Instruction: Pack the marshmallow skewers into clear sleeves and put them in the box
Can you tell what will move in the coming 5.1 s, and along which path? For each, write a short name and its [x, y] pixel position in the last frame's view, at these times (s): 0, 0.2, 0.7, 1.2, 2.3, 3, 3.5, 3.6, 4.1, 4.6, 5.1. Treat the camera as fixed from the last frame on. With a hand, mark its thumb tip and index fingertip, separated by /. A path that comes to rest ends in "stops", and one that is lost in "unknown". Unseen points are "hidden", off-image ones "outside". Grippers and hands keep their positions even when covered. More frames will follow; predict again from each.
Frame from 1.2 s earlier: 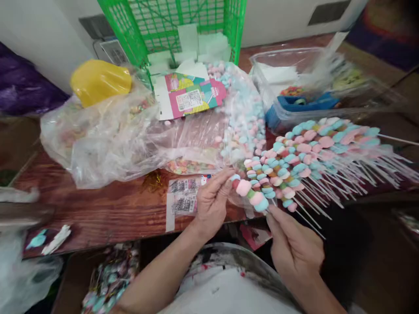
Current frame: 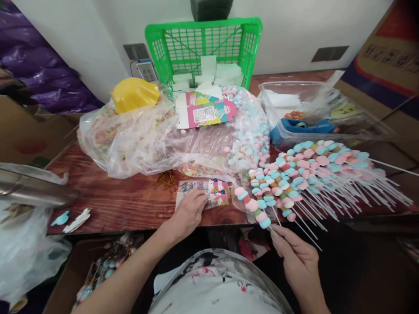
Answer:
marshmallow skewer: [255, 210] [253, 209] [249, 211] [253, 211] [236, 212] [221, 206] [217, 215] [213, 218] [219, 226] [214, 206] [221, 218]
clear printed sleeve: [204, 200] [207, 199] [205, 201] [207, 202] [200, 205] [200, 205] [204, 213] [207, 218] [218, 227] [214, 207] [220, 222]
left hand: [205, 201]/[211, 201] [206, 202]/[210, 206] [202, 200]/[200, 208] [201, 205]/[202, 210] [200, 202]/[199, 205] [202, 205]/[203, 208] [212, 216]/[210, 214] [219, 220]/[215, 219] [234, 211]/[237, 212] [219, 191]/[220, 191] [221, 204]/[230, 204]
right hand: [272, 235]/[268, 226] [269, 233]/[265, 225] [264, 232]/[261, 225] [266, 235]/[269, 223] [255, 227]/[250, 220] [243, 213]/[233, 211] [248, 220]/[234, 215] [245, 223]/[232, 219] [252, 205]/[242, 210] [242, 195]/[246, 173] [232, 204]/[223, 200]

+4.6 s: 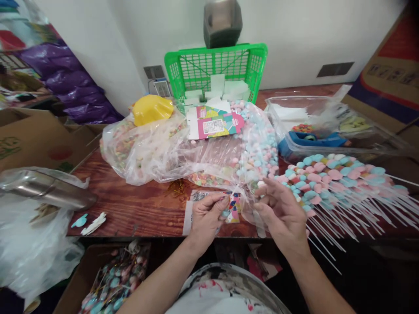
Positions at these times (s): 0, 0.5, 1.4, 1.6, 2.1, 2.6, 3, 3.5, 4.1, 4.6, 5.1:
marshmallow skewer: [225, 215] [232, 227] [221, 243] [212, 257] [176, 242] [156, 226] [160, 228] [197, 217] [224, 219] [222, 255] [226, 212]
clear printed sleeve: [225, 215] [231, 231] [220, 245] [210, 258] [174, 245] [155, 228] [158, 233] [195, 221] [222, 220] [217, 254] [226, 212]
gold twist tie: hidden hidden hidden hidden hidden hidden hidden [194, 199] [227, 204] [241, 242] hidden
left hand: [230, 200]/[231, 200] [232, 213]/[240, 214] [236, 221]/[235, 233] [229, 239]/[230, 249] [192, 227]/[193, 235] [164, 216]/[170, 224] [163, 213]/[170, 215] [201, 205]/[206, 212] [233, 207]/[230, 217] [242, 252]/[239, 261] [240, 235]/[235, 224]
right hand: [252, 205]/[256, 184] [243, 213]/[234, 209] [249, 224]/[231, 221] [239, 232]/[227, 234] [196, 219]/[185, 221] [187, 196]/[188, 199] [193, 194]/[193, 199] [206, 204]/[195, 204] [233, 215]/[233, 217] [252, 259]/[236, 254] [243, 231]/[238, 236]

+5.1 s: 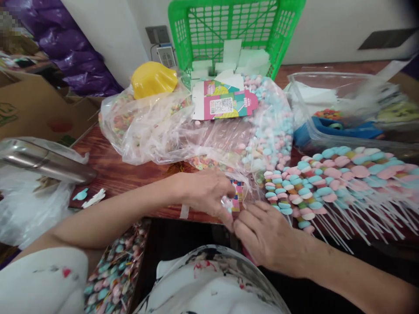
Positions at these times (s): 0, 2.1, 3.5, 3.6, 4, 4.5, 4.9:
marshmallow skewer: hidden hidden hidden hidden [336, 186] [241, 173] [254, 176]
clear printed sleeve: hidden [214, 201] [218, 190] [217, 191] stops
left hand: [240, 231]/[236, 218] [142, 247]/[146, 244] [218, 194]/[220, 200] [218, 194]/[219, 200] [219, 199]/[222, 199] [221, 205]/[229, 195] [223, 205]/[228, 199]
right hand: [244, 226]/[238, 230] [257, 220]/[243, 220] [344, 208]/[345, 207] [341, 206]/[339, 210] [356, 219]/[355, 219] [254, 197]/[249, 201] [261, 202]/[255, 203]

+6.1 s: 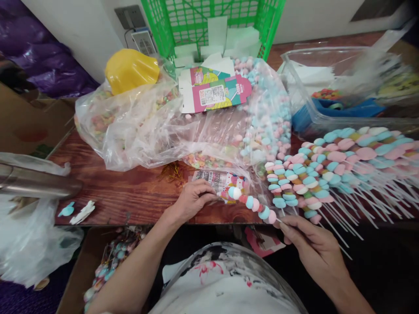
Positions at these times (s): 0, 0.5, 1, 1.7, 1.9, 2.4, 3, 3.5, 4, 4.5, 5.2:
marshmallow skewer: [254, 205] [251, 208] [237, 200] [245, 226] [247, 226] [248, 225] [250, 239] [234, 216] [237, 235] [210, 252] [158, 237]
clear printed sleeve: [213, 192] [211, 195] [214, 194] [243, 228] [246, 227] [247, 227] [251, 245] [235, 223] [236, 250] [203, 264] [147, 244]
left hand: [217, 197]/[217, 198] [217, 199]/[220, 200] [222, 201]/[224, 190] [262, 245]/[265, 221] [264, 241]/[262, 219] [271, 247]/[265, 221] [270, 225]/[264, 226] [240, 195]/[242, 192] [242, 217]/[239, 226] [231, 237]/[229, 243] [179, 217]/[179, 231]
right hand: [283, 228]/[279, 227] [286, 225]/[280, 225] [277, 214]/[264, 209] [297, 225]/[276, 225] [289, 221]/[280, 224] [290, 221]/[282, 223] [277, 207]/[275, 214] [266, 196]/[267, 180] [244, 207]/[242, 209] [250, 225]/[225, 225] [189, 207]/[177, 208]

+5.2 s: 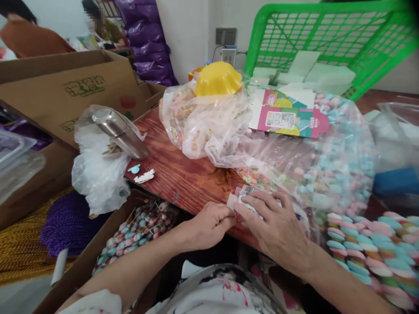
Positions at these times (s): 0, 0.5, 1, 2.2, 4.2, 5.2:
marshmallow skewer: [213, 229] [201, 216] [209, 220] [294, 276] hidden hidden
clear printed sleeve: [211, 230] [200, 217] [205, 224] [287, 277] hidden hidden
gold twist tie: hidden hidden [253, 180] [312, 256] hidden hidden
clear printed sleeve: hidden hidden hidden hidden [274, 224] [283, 213]
left hand: [236, 220]/[232, 233] [217, 212]/[213, 227] [224, 204]/[221, 215] [333, 284]/[312, 285] [167, 253]/[180, 245] [269, 214]/[269, 219]
right hand: [250, 216]/[237, 211] [241, 186]/[239, 189] [257, 183]/[255, 188] [324, 282]/[324, 288] [267, 309]/[252, 306] [397, 307]/[388, 294]

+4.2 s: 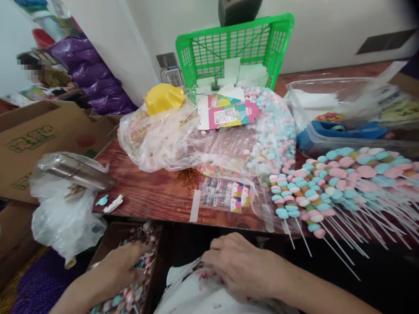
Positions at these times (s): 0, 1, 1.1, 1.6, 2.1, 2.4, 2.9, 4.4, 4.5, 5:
marshmallow skewer: hidden hidden hidden hidden [256, 205] [251, 206] [255, 212] [243, 206] [244, 206] [240, 212]
clear printed sleeve: [221, 202] [228, 192] [227, 196] [221, 197] [214, 195] [213, 196] [215, 197] [217, 199] [218, 199] [224, 210]
left hand: [141, 266]/[155, 254] [221, 197]/[224, 201] [222, 200]/[225, 203] [219, 199]/[220, 203] [218, 199]/[218, 202] [219, 200]/[218, 203] [219, 201]/[218, 202] [223, 205]/[224, 204] [222, 205]/[227, 196] [238, 225]/[240, 212]
right hand: [220, 269]/[210, 272] [306, 226]/[302, 220] [315, 226]/[313, 219] [341, 220]/[337, 219] [290, 223]/[282, 217] [285, 220]/[276, 217] [292, 226]/[283, 221] [276, 213]/[264, 211] [277, 214]/[266, 211] [276, 217]/[263, 216]

